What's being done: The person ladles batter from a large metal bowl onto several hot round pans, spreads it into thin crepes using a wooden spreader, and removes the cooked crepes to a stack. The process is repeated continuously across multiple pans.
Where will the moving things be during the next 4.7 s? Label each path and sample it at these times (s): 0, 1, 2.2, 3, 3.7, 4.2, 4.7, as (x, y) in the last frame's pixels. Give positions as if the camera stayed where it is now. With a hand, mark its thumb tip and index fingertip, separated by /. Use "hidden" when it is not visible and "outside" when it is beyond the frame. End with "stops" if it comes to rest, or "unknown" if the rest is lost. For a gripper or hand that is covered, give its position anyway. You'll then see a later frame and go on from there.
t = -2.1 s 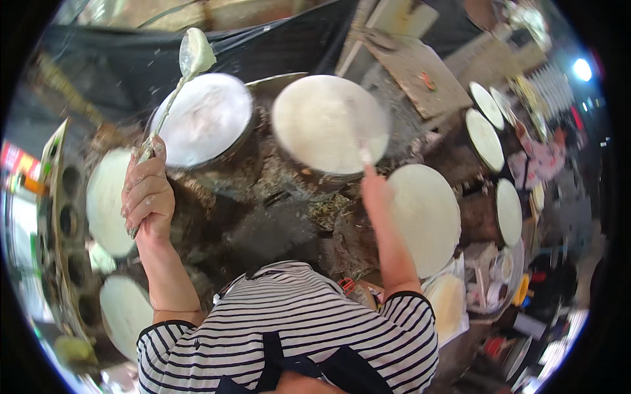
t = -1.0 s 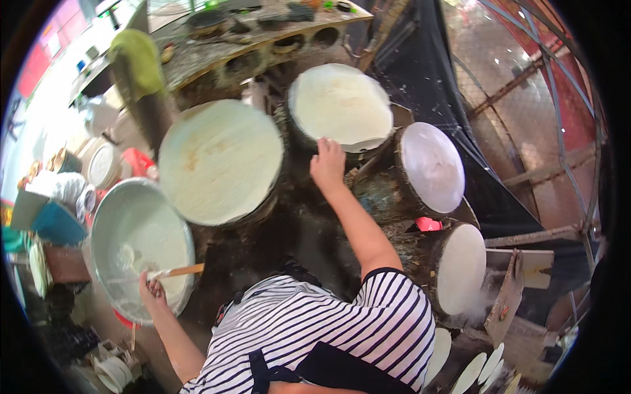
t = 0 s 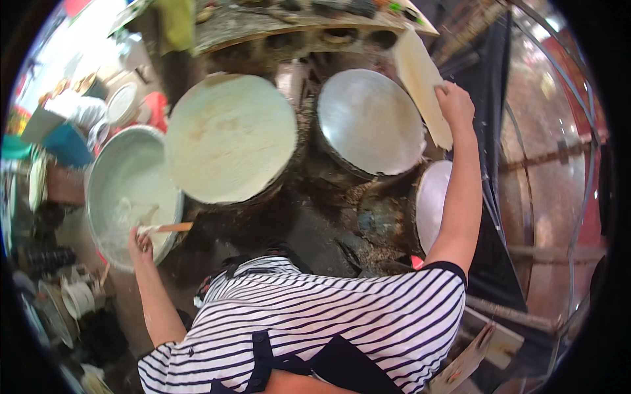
metal ladle: (132, 221) (117, 228) (125, 211) (148, 231) (140, 228) (134, 234) (135, 226)
long spreader with wooden handle: (153, 230) (138, 244) (140, 228) (157, 240) (150, 235) (141, 244) (142, 238)
thin round crepe: (422, 87) (124, 179) (165, 264) hidden hidden hidden hidden
thin round crepe: (232, 138) hidden (215, 200) outside (261, 392) outside hidden
left hand: (132, 230)/(135, 231) (127, 237)/(128, 242) (128, 219)/(131, 219) (150, 232)/(147, 233) (140, 230)/(141, 231) (132, 235)/(131, 236) (132, 227)/(133, 230)
right hand: (436, 86)/(438, 88) (195, 191)/(193, 175) (257, 251)/(263, 243) outside outside outside (332, 270)/(329, 270)

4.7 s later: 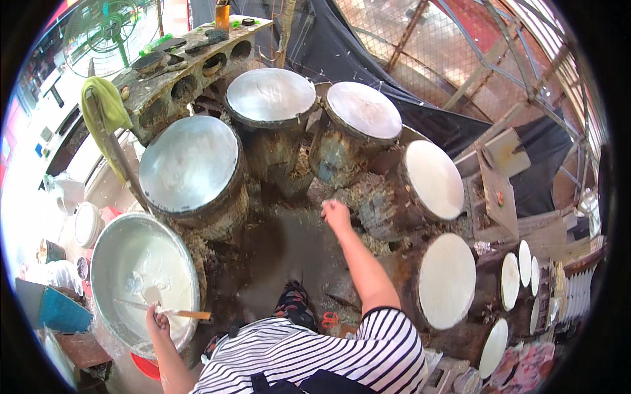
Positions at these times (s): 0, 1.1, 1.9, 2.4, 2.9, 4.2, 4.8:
metal ladle: (153, 303) (153, 287) (160, 313) (160, 297) (137, 284) (212, 130) (387, 107)
long spreader with wooden handle: (166, 310) (180, 291) (172, 276) (169, 266) (154, 260) (325, 133) (397, 148)
left hand: (151, 306)/(153, 308) (169, 291)/(173, 292) (174, 310)/(182, 309) (182, 298)/(185, 300) (151, 293)/(154, 293) (205, 172)/(209, 178) (381, 122)/(375, 125)
right hand: (324, 204)/(324, 208) (287, 101)/(276, 99) (190, 273)/(196, 275) (185, 257)/(188, 256) (173, 246)/(176, 243) (321, 163)/(317, 160) (391, 164)/(388, 164)

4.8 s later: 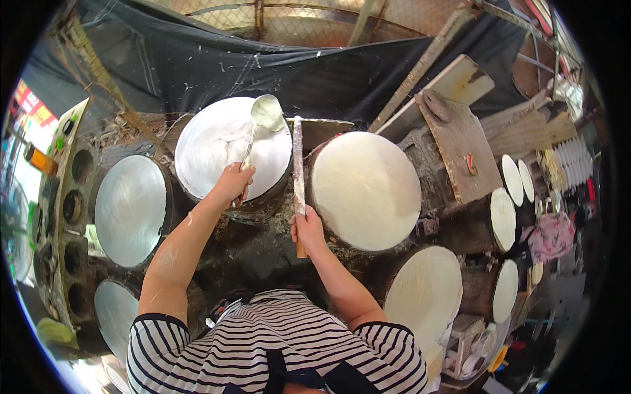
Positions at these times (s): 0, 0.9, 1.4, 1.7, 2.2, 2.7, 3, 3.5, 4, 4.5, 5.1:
metal ladle: (252, 138) (233, 127) (215, 107) (209, 105) (184, 133) (173, 142) (167, 144) (159, 151) (147, 160) (138, 176) (139, 200)
long spreader with wooden handle: (299, 182) (279, 160) (262, 138) (253, 133) (258, 130) (257, 126) (231, 145) (225, 151) (227, 153) (235, 149) (243, 162)
left hand: (254, 171)/(249, 178) (222, 169)/(218, 152) (217, 152)/(211, 140) (218, 154)/(218, 152) (191, 174)/(194, 181) (185, 185)/(187, 188) (185, 190)/(182, 192) (182, 196)/(180, 199) (173, 203)/(172, 206) (165, 216)/(164, 218) (168, 240)/(168, 244)
right hand: (299, 214)/(295, 213) (275, 195)/(278, 186) (264, 171)/(266, 167) (260, 168)/(262, 160) (259, 166)/(261, 159) (266, 154)/(266, 148) (251, 173)/(250, 166) (257, 170)/(253, 163) (269, 161)/(263, 158) (275, 141)/(271, 142) (287, 157)/(287, 148)

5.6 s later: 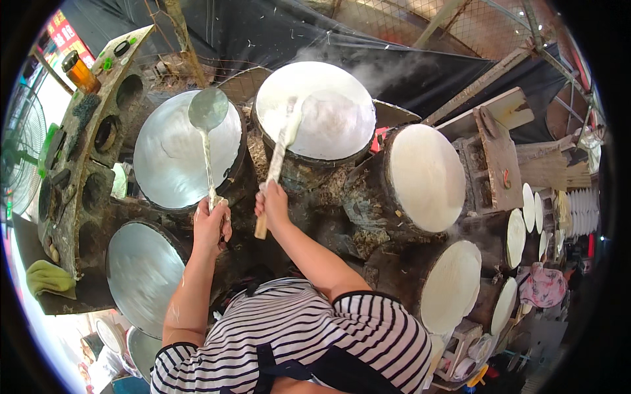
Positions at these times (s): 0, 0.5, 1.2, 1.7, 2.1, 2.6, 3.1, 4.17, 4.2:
metal ladle: (207, 148) (219, 154) (255, 156) (279, 151) (289, 145) (276, 134) (254, 121) (283, 116) (281, 117)
long spreader with wooden handle: (278, 163) (299, 166) (302, 169) (310, 170) (333, 169) (340, 158) (365, 113) (370, 98) (375, 99)
left hand: (224, 201)/(221, 205) (232, 204)/(228, 207) (265, 203)/(262, 211) (286, 200)/(282, 209) (294, 190)/(290, 199) (282, 180)/(278, 188) (254, 165)/(253, 173) (278, 163)/(273, 170) (278, 164)/(273, 170)
right hand: (272, 180)/(262, 188) (298, 180)/(285, 192) (306, 180)/(297, 194) (315, 187)/(312, 203) (338, 179)/(333, 195) (353, 175)/(353, 183) (372, 149)/(374, 141) (379, 141)/(380, 124) (382, 143)/(386, 126)

